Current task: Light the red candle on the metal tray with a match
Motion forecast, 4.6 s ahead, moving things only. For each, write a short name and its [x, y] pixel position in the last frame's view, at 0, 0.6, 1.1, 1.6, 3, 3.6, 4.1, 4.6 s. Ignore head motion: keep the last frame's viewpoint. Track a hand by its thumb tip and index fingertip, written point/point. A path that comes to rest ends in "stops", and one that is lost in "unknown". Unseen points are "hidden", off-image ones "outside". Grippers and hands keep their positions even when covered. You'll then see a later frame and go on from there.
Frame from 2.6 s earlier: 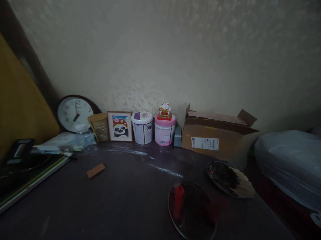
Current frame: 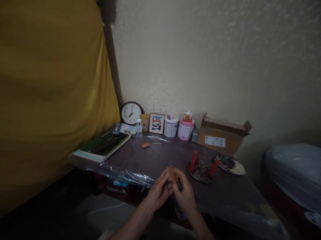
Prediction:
brown matchbox: [172, 176] [173, 183] [174, 186] [174, 188] [174, 192] [174, 194] [175, 193] [175, 187]
wooden matchstick: hidden [180, 176] [182, 180] hidden hidden hidden [181, 186] [190, 180]
left hand: [169, 173]/[172, 169] [169, 178]/[177, 175] [170, 180]/[178, 179] [170, 181]/[178, 183] [172, 185]/[179, 186] [172, 186]/[180, 187] [172, 187]/[180, 183] [172, 184]/[176, 174]
right hand: [173, 181]/[172, 170] [182, 176]/[179, 178] [182, 178]/[182, 181] [182, 183]/[176, 180] [181, 186]/[180, 189] [181, 187]/[180, 191] [186, 186]/[184, 187] [188, 180]/[189, 180]

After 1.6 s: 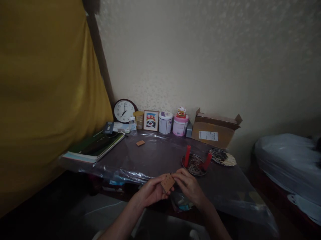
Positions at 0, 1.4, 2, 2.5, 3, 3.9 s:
brown matchbox: [168, 183] [169, 187] [169, 189] [169, 187] [169, 182] [167, 176]
wooden matchstick: hidden hidden hidden [176, 180] [184, 174] [179, 174]
left hand: [164, 177]/[172, 178] [166, 180]/[173, 181] [166, 181]/[174, 181] [166, 182]/[174, 178] [166, 179]/[170, 169] [163, 173]/[166, 164]
right hand: [176, 178]/[170, 176] [175, 181]/[174, 184] [175, 182]/[175, 185] [180, 180]/[178, 182] [182, 175]/[183, 175] [179, 176]/[179, 172]

